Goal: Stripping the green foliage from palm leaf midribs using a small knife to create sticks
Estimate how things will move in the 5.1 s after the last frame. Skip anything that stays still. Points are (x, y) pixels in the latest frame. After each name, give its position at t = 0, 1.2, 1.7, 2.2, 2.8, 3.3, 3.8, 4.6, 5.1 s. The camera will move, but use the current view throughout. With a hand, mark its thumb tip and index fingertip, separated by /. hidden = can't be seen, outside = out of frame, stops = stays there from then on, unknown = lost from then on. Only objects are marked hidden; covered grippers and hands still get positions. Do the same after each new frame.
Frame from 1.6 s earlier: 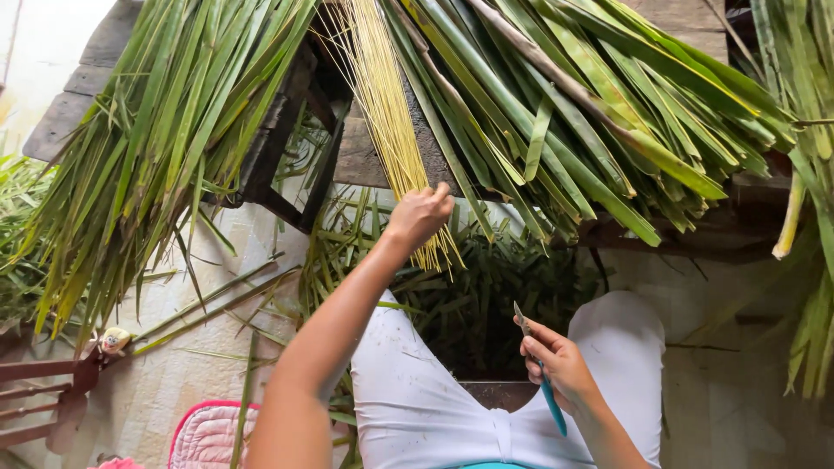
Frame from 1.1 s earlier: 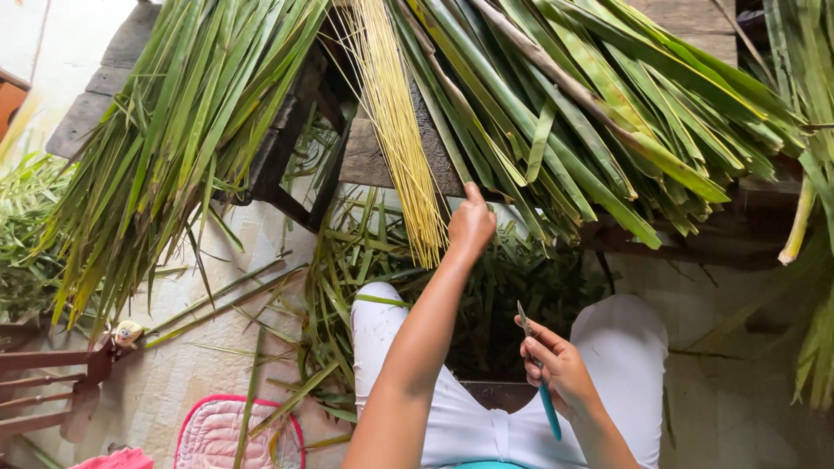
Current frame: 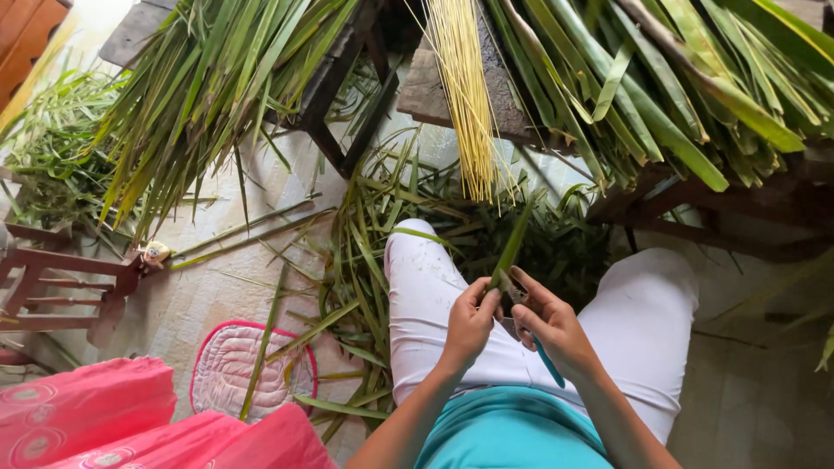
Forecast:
small knife with teal handle: (534, 339) (557, 337) (571, 327) (560, 320) (575, 308) (561, 316) (543, 328) (565, 304) (570, 303)
green palm leaflet: (512, 245) (604, 182) (619, 180) (610, 192) (597, 222) (575, 229) (536, 256) (517, 268) (475, 215)
left hand: (497, 289)/(507, 289) (511, 315)/(511, 332) (494, 336)/(499, 342) (483, 319)/(496, 318) (485, 322)/(486, 328) (501, 307)/(506, 305) (511, 301)/(523, 279) (490, 296)/(506, 289) (464, 240)/(472, 234)
right hand: (515, 308)/(514, 269) (543, 301)/(543, 269) (563, 287)/(557, 255) (552, 280)/(559, 250) (571, 267)/(581, 237) (553, 279)/(561, 247) (532, 288)/(541, 256) (563, 263)/(571, 234) (565, 272)/(569, 238)

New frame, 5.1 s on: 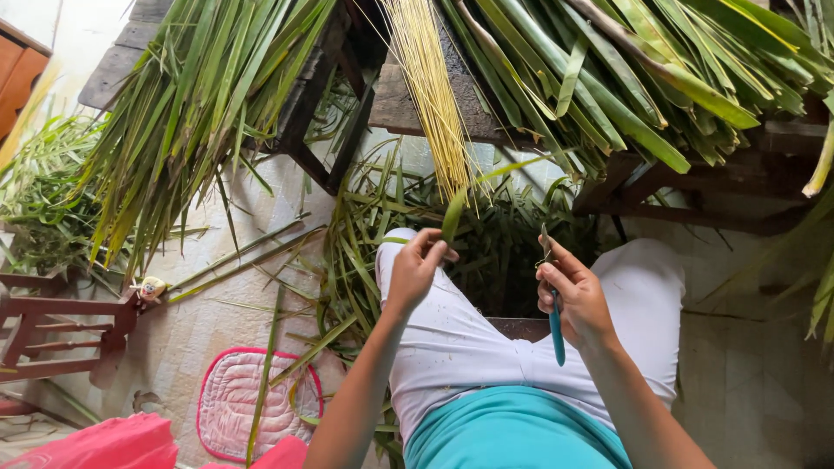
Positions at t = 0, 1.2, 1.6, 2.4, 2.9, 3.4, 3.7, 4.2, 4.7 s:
small knife with teal handle: (553, 296) (556, 299) (559, 313) (552, 315) (545, 320) (534, 324) (530, 319) (519, 330) (512, 334)
green palm leaflet: (452, 219) (454, 263) (439, 256) hidden hidden hidden hidden hidden hidden
green palm leaflet: hidden hidden hidden (462, 58) (459, 52) (456, 32) (442, 77) (500, 145) (567, 156)
left hand: (444, 244)/(452, 238) (517, 270)/(530, 250) (475, 257)/(479, 255) (502, 130)/(493, 123) (488, 130)/(499, 130) (484, 118)/(492, 102) (466, 190)/(472, 178) (479, 282)/(486, 287) (480, 304)/(488, 323)
right hand: (544, 265)/(546, 233) (556, 268)/(551, 249) (567, 276)/(562, 267) (560, 281)/(551, 267) (550, 281)/(537, 267) (534, 286)/(520, 271) (521, 288)/(510, 267) (497, 305)/(490, 270) (490, 317)/(477, 295)

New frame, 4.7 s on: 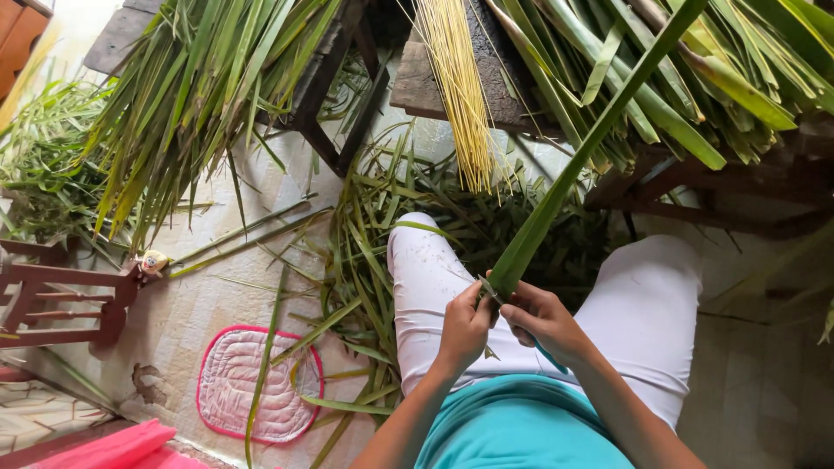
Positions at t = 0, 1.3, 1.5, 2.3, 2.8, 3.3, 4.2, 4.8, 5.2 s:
small knife with teal handle: (524, 326) (541, 329) (563, 322) (571, 312) (574, 307) (541, 326) (544, 326) (535, 327) (569, 308)
green palm leaflet: (593, 143) (596, 125) (640, 122) (638, 143) (647, 155) (612, 154) (593, 196) (561, 224) (545, 261)
left hand: (492, 294)/(499, 313) (499, 310)/(505, 315) (501, 324)/(504, 329) (494, 321)/(500, 316) (502, 327)/(506, 312) (512, 307)/(521, 275) (494, 301)/(513, 283) (506, 296)/(512, 277) (478, 319)/(480, 314)
right hand: (502, 307)/(489, 284) (525, 309)/(514, 274) (552, 292)/(543, 260) (563, 280)/(560, 244) (568, 267)/(573, 236) (529, 289)/(535, 257) (533, 289)/(537, 258) (526, 290)/(532, 259) (565, 266)/(575, 237)

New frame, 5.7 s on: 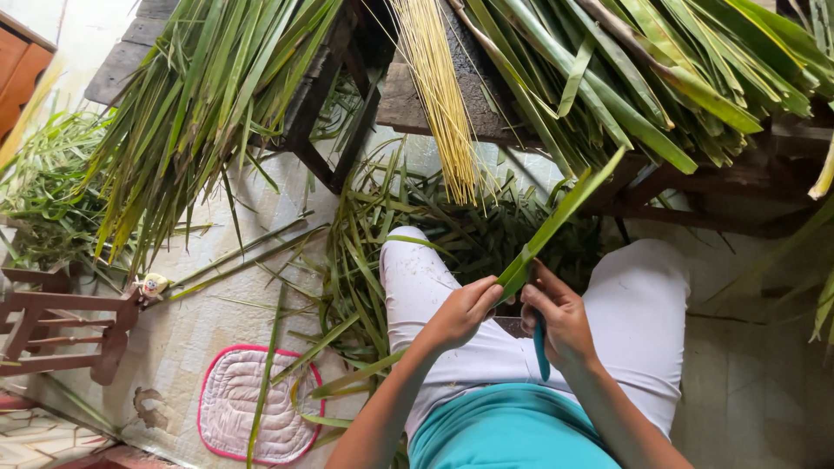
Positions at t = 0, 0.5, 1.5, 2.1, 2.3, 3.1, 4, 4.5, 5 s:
small knife with teal handle: (537, 323) (596, 274) (586, 286) (518, 334) (518, 336) (532, 328) (569, 290) (524, 325) (570, 291)
green palm leaflet: (512, 276) (433, 301) (478, 296) (487, 288) (494, 284) (511, 285) (467, 289) (494, 285) (469, 307)
left hand: (503, 289)/(504, 302) (421, 309)/(426, 315) (469, 312)/(474, 318) (490, 298)/(490, 295) (491, 299)/(492, 291) (500, 296)/(505, 284) (463, 298)/(472, 284) (487, 294)/(495, 279) (455, 321)/(461, 305)
right hand: (528, 286)/(535, 256) (602, 244)/(610, 212) (587, 254)/(584, 224) (503, 316)/(494, 271) (505, 313)/(497, 270) (516, 301)/(505, 277) (562, 260)/(580, 219) (514, 299)/(511, 265) (565, 265)/(558, 232)

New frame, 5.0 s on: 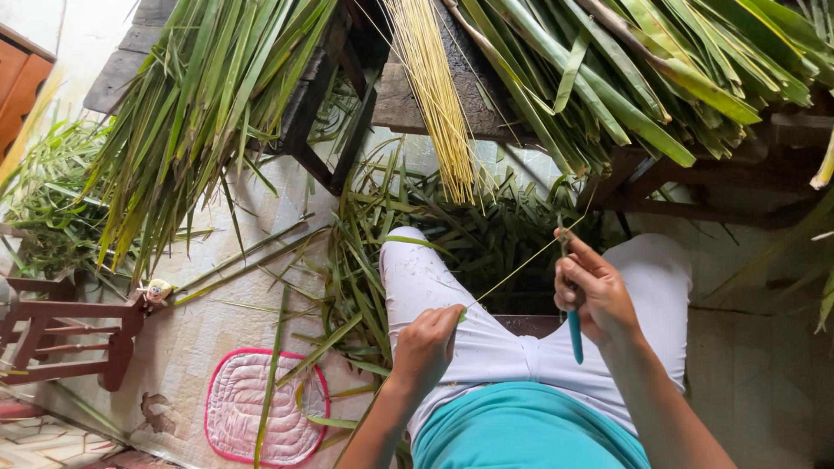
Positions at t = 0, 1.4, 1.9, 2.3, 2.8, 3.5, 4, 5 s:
small knife with teal handle: (569, 290) (580, 307) (557, 336) (538, 340) (633, 277) (538, 343) (600, 294) (536, 333)
green palm leaflet: (469, 309) (470, 318) (468, 303) (482, 301) (443, 308) (479, 305) (461, 317) (494, 278)
left hand: (455, 323)/(461, 306) (464, 330)/(472, 336) (460, 316)/(465, 293) (472, 308)/(478, 284) (430, 317)/(436, 296) (475, 318)/(485, 324) (453, 330)/(464, 340) (477, 302)/(487, 304)
right hand: (565, 265)/(556, 232) (571, 278)/(558, 246) (541, 306)/(531, 262) (527, 309)/(510, 274) (644, 236)/(633, 209) (522, 313)/(506, 281) (600, 259)/(587, 227) (522, 302)/(518, 259)

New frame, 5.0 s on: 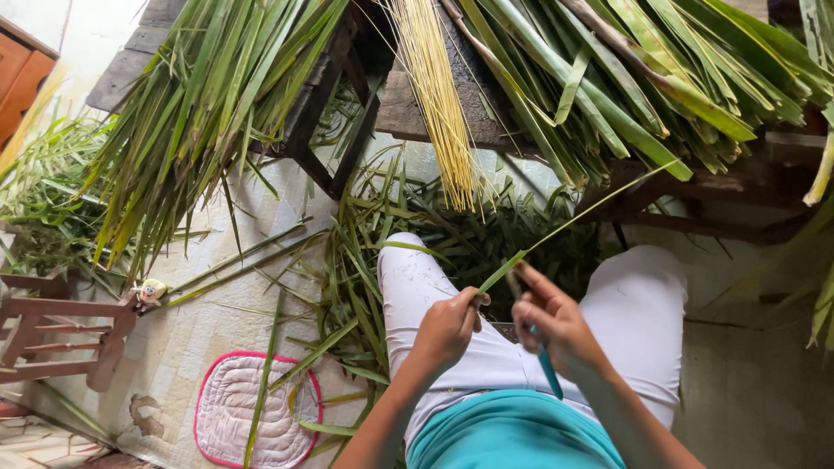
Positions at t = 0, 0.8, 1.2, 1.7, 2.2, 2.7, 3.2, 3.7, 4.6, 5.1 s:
small knife with teal handle: (534, 336) (523, 334) (558, 305) (529, 331) (580, 289) (527, 340) (538, 331) (566, 309) (540, 340) (531, 344)
green palm leaflet: (493, 280) (511, 293) (500, 297) (506, 279) (485, 296) (497, 285) (495, 292) (496, 301) (493, 294) (489, 295)
left hand: (475, 304)/(485, 306) (495, 310)/(496, 305) (487, 313)/(493, 304) (492, 298)/(498, 281) (471, 310)/(477, 294) (487, 305)/(492, 290) (487, 300)/(492, 305) (482, 312)/(486, 325) (479, 306)/(485, 302) (479, 308)/(481, 306)
right hand: (520, 304)/(517, 261) (508, 312)/(500, 281) (548, 279)/(540, 254) (509, 305)/(504, 276) (573, 249)/(568, 247) (514, 308)/(505, 280) (522, 304)/(515, 268) (557, 275)/(546, 246) (525, 301)/(509, 273) (516, 306)/(503, 277)

